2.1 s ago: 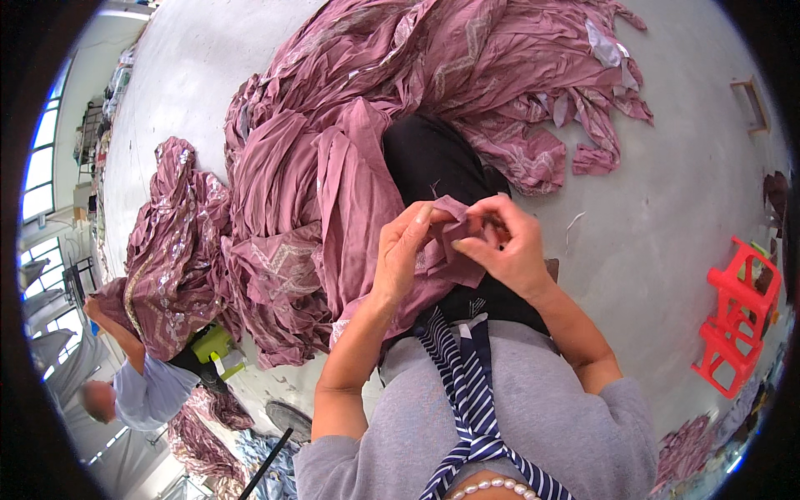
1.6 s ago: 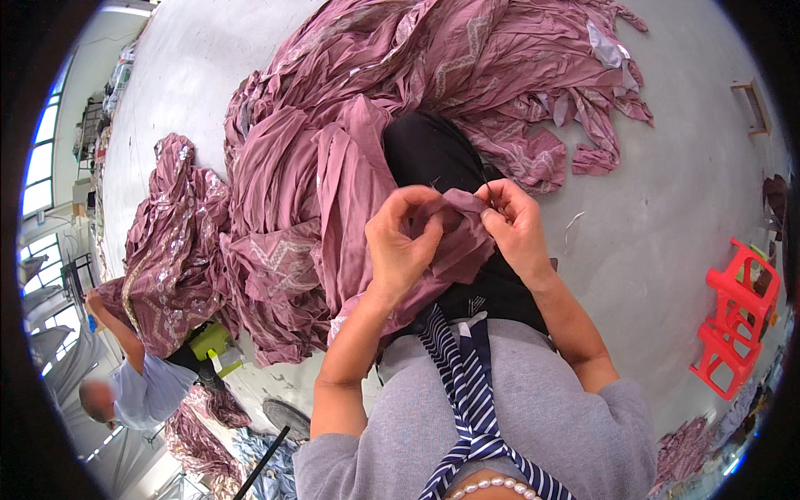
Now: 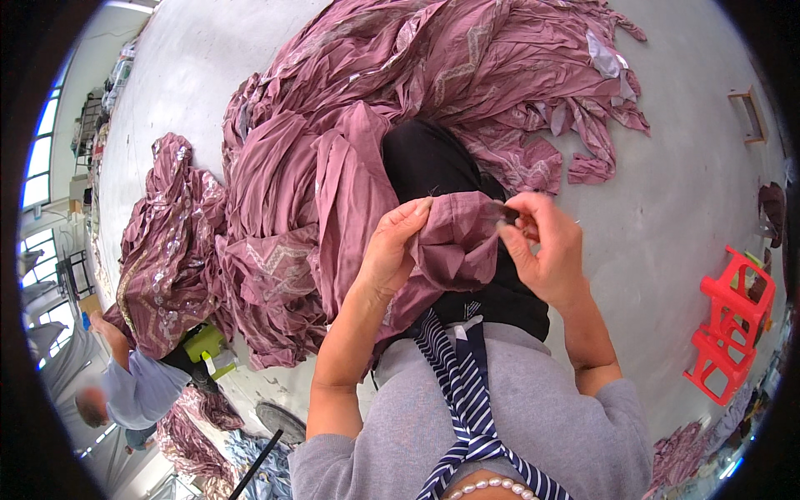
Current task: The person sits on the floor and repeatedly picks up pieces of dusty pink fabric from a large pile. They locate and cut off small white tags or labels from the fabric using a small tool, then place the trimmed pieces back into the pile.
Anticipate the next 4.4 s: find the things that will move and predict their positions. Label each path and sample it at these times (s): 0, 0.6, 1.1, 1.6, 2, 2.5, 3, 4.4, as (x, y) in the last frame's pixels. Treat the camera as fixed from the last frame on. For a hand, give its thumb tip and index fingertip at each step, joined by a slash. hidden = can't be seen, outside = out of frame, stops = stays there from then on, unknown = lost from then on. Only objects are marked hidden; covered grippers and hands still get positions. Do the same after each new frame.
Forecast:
dusty pink embroidered garment: (356, 219) (356, 218) (356, 221) (361, 222) (241, 225) (267, 221) stops
dusty pink embroidered garment: hidden hidden hidden hidden (471, 55) (463, 44) (496, 42) (407, 199)
thread snips with orange handle: (510, 214) (489, 218) (511, 193) (508, 174) (522, 117) (461, 73) hidden (581, 121)
left hand: (421, 208)/(441, 200) (425, 212)/(446, 205) (398, 215)/(412, 206) (354, 268)/(340, 252) (151, 338)/(144, 326) (253, 318)/(241, 311) (282, 284)/(277, 278) (278, 227)/(291, 213)
right hand: (501, 223)/(514, 201) (477, 224)/(491, 206) (505, 197)/(521, 179) (502, 176)/(512, 167) (513, 113)/(519, 116) (469, 71)/(464, 66) (514, 98)/(515, 97) (550, 123)/(507, 114)

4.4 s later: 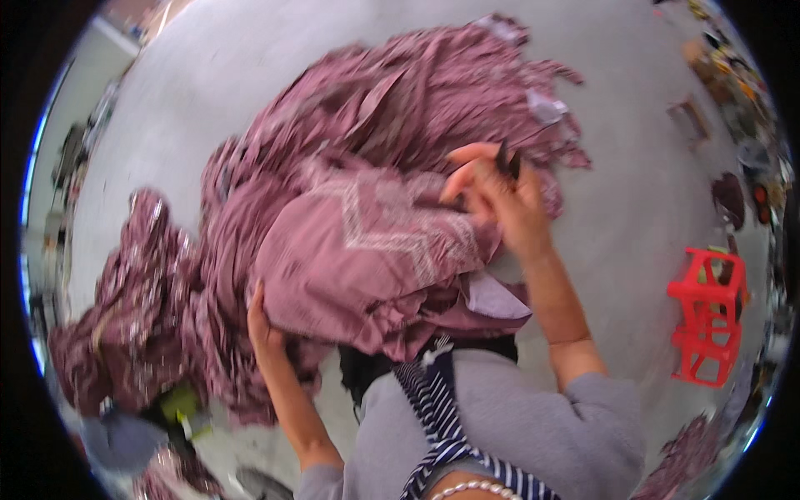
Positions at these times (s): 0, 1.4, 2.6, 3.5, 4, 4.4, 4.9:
dusty pink embroidered garment: (375, 256) (346, 260) (344, 265) (328, 263) (331, 254) stops
thread snips with orange handle: (508, 164) (413, 172) (406, 383) (436, 245) (438, 262) (424, 260) (420, 256)
left hand: (259, 285)/(270, 272) (368, 281)/(351, 262) (390, 319)/(395, 313) (377, 287)/(386, 278) (370, 271)/(379, 258) (380, 266)/(393, 261) (395, 274)/(401, 267)
right hand: (483, 169)/(451, 168) (401, 179)/(404, 165) (408, 369)/(400, 365) (409, 251)/(416, 255) (431, 266)/(437, 251) (419, 267)/(427, 252) (414, 263)/(422, 247)

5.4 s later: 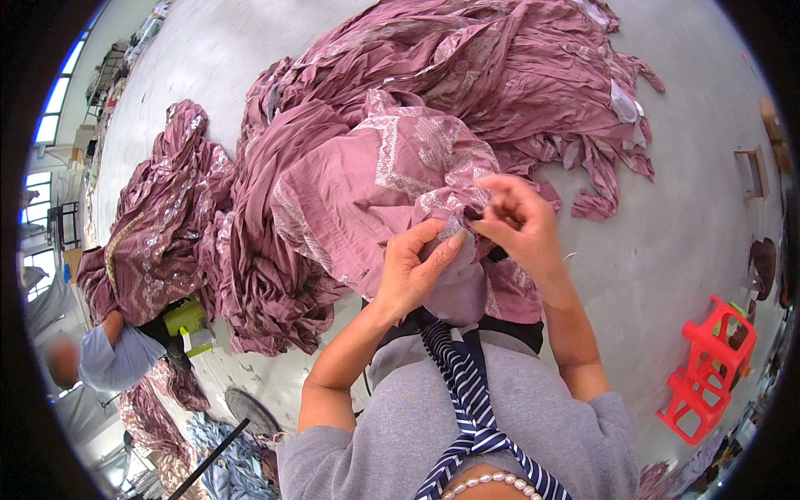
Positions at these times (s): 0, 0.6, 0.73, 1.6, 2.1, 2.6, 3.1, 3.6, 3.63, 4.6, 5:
dusty pink embroidered garment: (394, 196) (387, 212) (397, 214) (373, 212) (359, 221) (349, 222) (356, 218) (353, 218) (353, 218) (387, 213) (396, 206)
thread snips with orange handle: (488, 215) (559, 198) (549, 221) (475, 189) (441, 161) (426, 206) (418, 216) (412, 218) (419, 208) (514, 236) (521, 223)
left hand: (459, 240)/(460, 239) (442, 155)/(454, 144) (412, 186)/(417, 175) (409, 239)/(391, 222) (353, 234)/(369, 228) (356, 237)/(374, 227) (357, 236)/(375, 226) (361, 235)/(377, 228) (360, 234)/(375, 226) (428, 312)/(426, 302) (472, 266)/(453, 234)
right hand: (480, 207)/(489, 199) (537, 192)/(532, 187) (522, 216)/(525, 205) (470, 145)/(444, 163) (415, 173)/(419, 161) (388, 215)/(395, 213) (415, 227)/(421, 209) (406, 228)/(410, 203) (405, 222)/(410, 197) (516, 241)/(513, 232) (509, 229)/(510, 218)

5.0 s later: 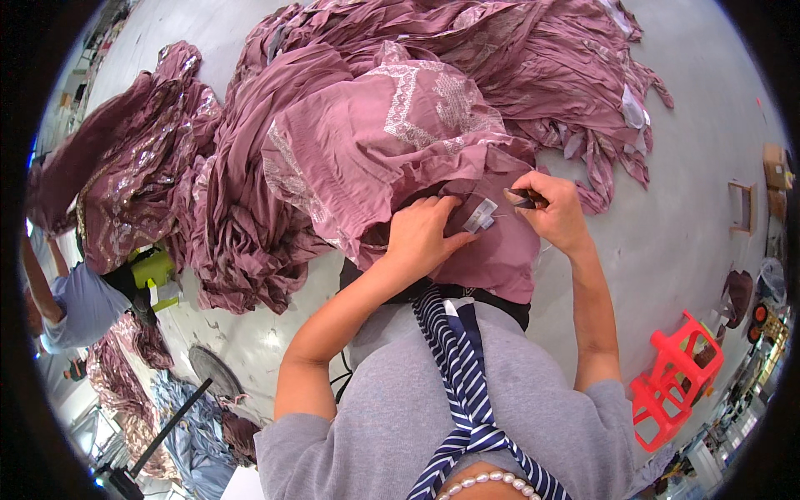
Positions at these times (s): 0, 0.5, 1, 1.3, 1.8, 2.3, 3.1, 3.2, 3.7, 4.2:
dusty pink embroidered garment: (398, 162) (408, 156) (416, 163) (421, 161) (421, 158) (422, 158) (420, 157) (420, 157) (419, 157) (412, 158)
thread snips with orange handle: (529, 199) (552, 194) (549, 199) (573, 211) (524, 204) (548, 221) (529, 211) (524, 212) (526, 215) (498, 227)
left hand: (470, 236)/(453, 201) (460, 230)/(454, 226) (486, 251)/(499, 232) (475, 229)/(494, 208) (476, 228)/(495, 210) (470, 199)/(478, 200) (470, 197)/(479, 195) (470, 197)/(481, 196) (468, 190)/(477, 191) (473, 188)/(477, 189)
right hand: (516, 203)/(518, 192) (530, 193)/(534, 186) (532, 193)/(539, 188) (556, 201)/(570, 189) (520, 206)/(529, 198) (535, 220)/(543, 211) (520, 216)/(531, 205) (517, 218)/(529, 205) (517, 227)/(535, 208) (497, 243)/(511, 221)

